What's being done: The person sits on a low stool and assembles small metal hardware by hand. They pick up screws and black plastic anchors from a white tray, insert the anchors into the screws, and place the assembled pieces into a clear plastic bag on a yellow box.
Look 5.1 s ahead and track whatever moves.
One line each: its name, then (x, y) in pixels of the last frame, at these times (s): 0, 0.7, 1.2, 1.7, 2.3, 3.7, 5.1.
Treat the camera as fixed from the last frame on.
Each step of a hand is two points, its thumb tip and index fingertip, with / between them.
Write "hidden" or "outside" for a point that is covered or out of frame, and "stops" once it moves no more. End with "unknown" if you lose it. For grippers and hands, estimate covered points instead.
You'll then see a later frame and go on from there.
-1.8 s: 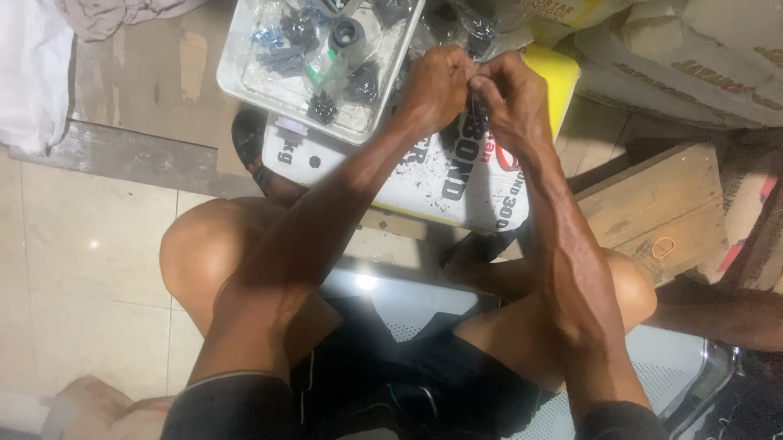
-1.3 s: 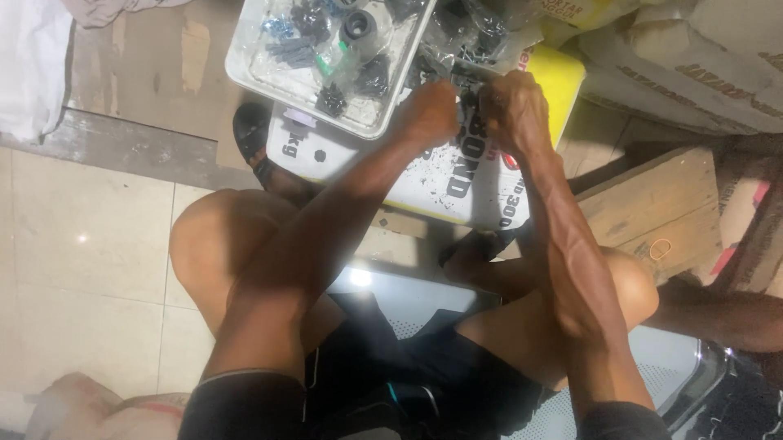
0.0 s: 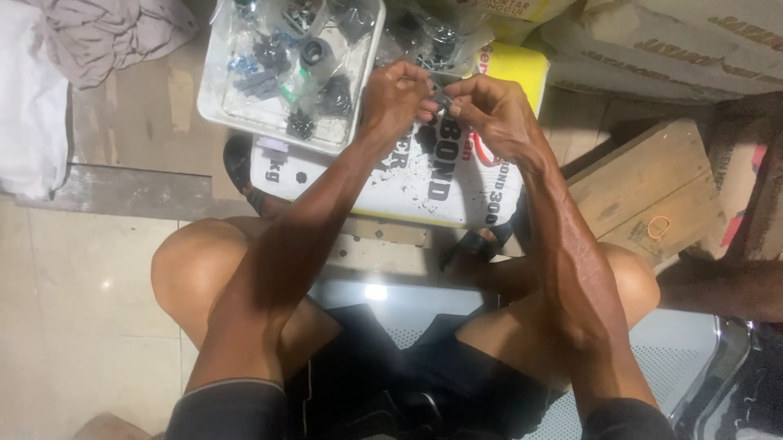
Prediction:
black plastic anchor: (434, 94) (451, 88) hidden hidden hidden hidden hidden
left hand: (429, 83)/(431, 82) (438, 92)/(449, 93) (410, 96)/(416, 98) (428, 132)/(422, 138) (424, 129)/(428, 128) (431, 95)/(431, 96) (418, 136)/(422, 138)
right hand: (453, 105)/(449, 99) (453, 98)/(459, 80) (443, 107)/(438, 109) (469, 106)/(467, 120) (470, 125)/(465, 127) (453, 115)/(450, 113) (466, 133)/(461, 132)

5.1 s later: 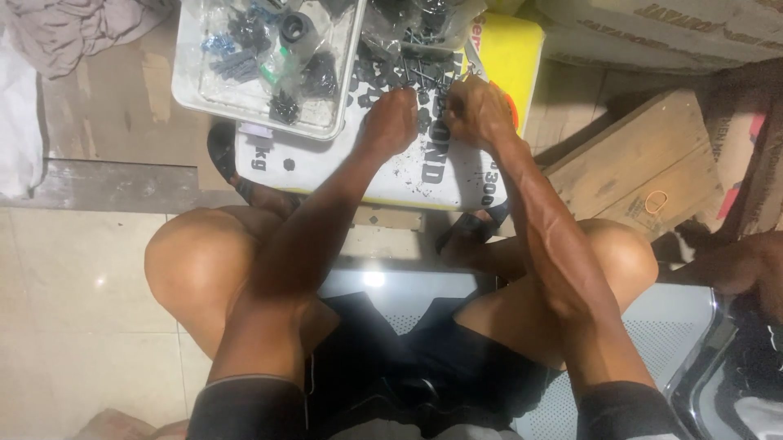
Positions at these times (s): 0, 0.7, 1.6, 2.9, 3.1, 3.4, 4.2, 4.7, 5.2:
small metal screw: hidden (475, 111) (448, 86) hidden hidden hidden hidden hidden hidden
small metal screw: hidden hidden hidden hidden hidden hidden hidden (440, 91) (422, 97)
left hand: (408, 113)/(412, 115) (418, 85)/(420, 71) (427, 71)/(434, 63) (403, 70)/(410, 72) (408, 83)/(412, 90) (406, 96)/(409, 101) (419, 116)/(418, 125) (409, 88)/(415, 81) (400, 83)/(407, 78)
right hand: (458, 108)/(452, 108) (481, 122)/(481, 103) (460, 94)/(448, 80) (434, 72)/(427, 81) (444, 67)/(428, 52) (458, 123)/(454, 100) (456, 117)/(446, 110) (447, 92)/(436, 84) (437, 94)/(424, 92)

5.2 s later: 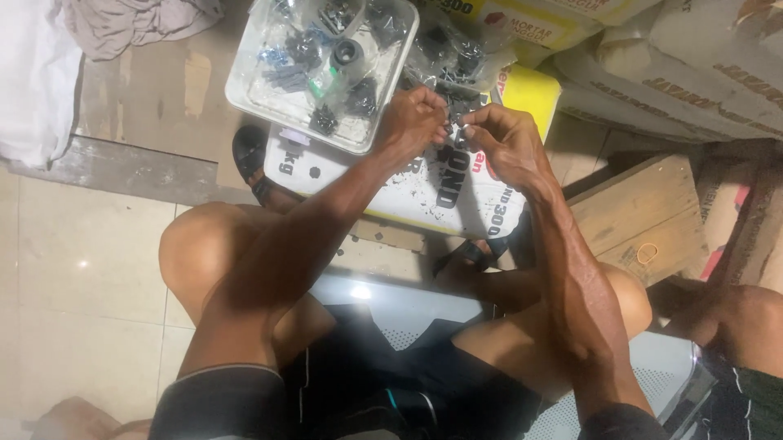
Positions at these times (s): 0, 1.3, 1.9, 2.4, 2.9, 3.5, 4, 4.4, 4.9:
small metal screw: hidden hidden (488, 140) (472, 124) (470, 121) hidden hidden hidden hidden
left hand: (438, 113)/(445, 110) (435, 155)/(440, 144) (445, 148)/(447, 143) (454, 108)/(455, 103) (462, 106)/(466, 108) (438, 130)/(446, 130) (434, 147)/(433, 145) (432, 144)/(433, 141) (449, 127)/(453, 128)
right hand: (472, 128)/(460, 124) (464, 150)/(462, 148) (494, 145)/(487, 134) (476, 128)/(474, 126) (477, 127)/(478, 127) (466, 108)/(457, 105) (490, 149)/(491, 134) (490, 146)/(490, 137) (483, 145)/(483, 145)

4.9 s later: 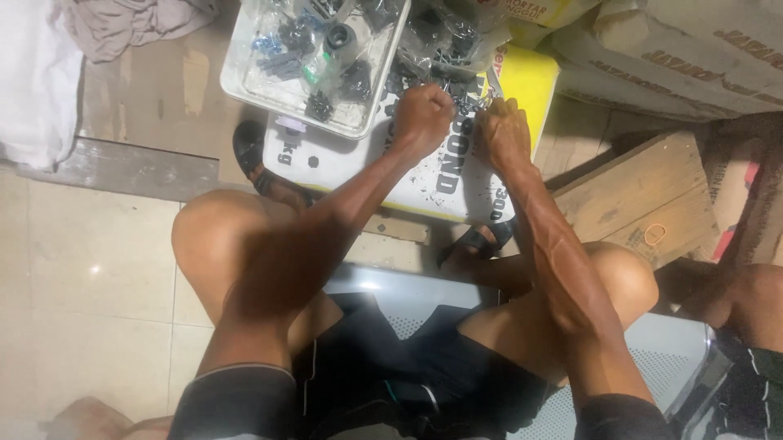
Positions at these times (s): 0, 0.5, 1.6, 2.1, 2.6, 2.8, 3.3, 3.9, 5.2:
small metal screw: hidden (488, 105) (468, 79) hidden hidden hidden hidden hidden hidden
small metal screw: hidden hidden hidden hidden hidden hidden (488, 93) (462, 100) hidden
left hand: (446, 108)/(450, 109) (452, 92)/(454, 82) (463, 77)/(469, 77) (419, 91)/(429, 100) (410, 126)/(409, 110) (412, 123)/(413, 118) (435, 105)/(442, 103) (439, 84)/(443, 79) (416, 115)/(416, 111)
right hand: (482, 128)/(482, 128) (495, 117)/(495, 105) (468, 79)/(478, 61) (453, 87)/(455, 88) (470, 116)/(468, 112) (469, 118)/(468, 115) (499, 94)/(498, 85) (472, 100)/(465, 92) (470, 127)/(462, 122)

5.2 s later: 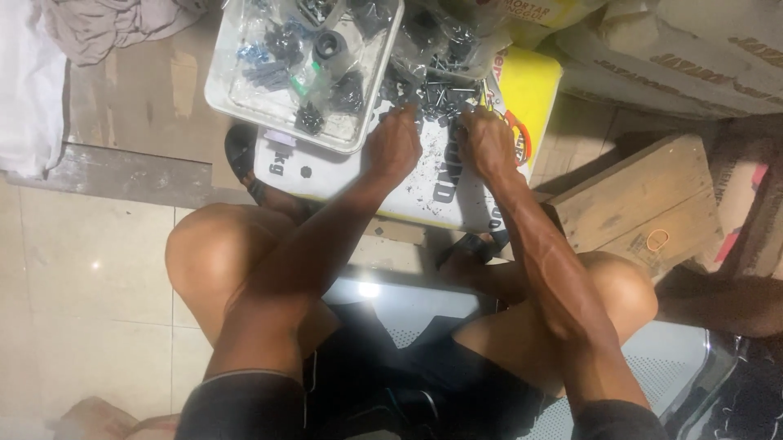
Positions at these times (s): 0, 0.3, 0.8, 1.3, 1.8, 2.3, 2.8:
small metal screw: hidden hidden (505, 118) (458, 118) (452, 117) (446, 111) (432, 103)
left hand: (408, 124)/(409, 119) (415, 121)/(417, 119) (407, 112)/(411, 93) (425, 103)/(430, 99) (436, 102)/(443, 98) (431, 97)/(437, 96) (420, 101)/(430, 101)
right hand: (467, 131)/(458, 125) (473, 132)/(466, 128) (513, 120)/(516, 124) (470, 126)/(462, 113) (464, 120)/(453, 116) (456, 111)/(460, 107) (438, 102)/(442, 108)

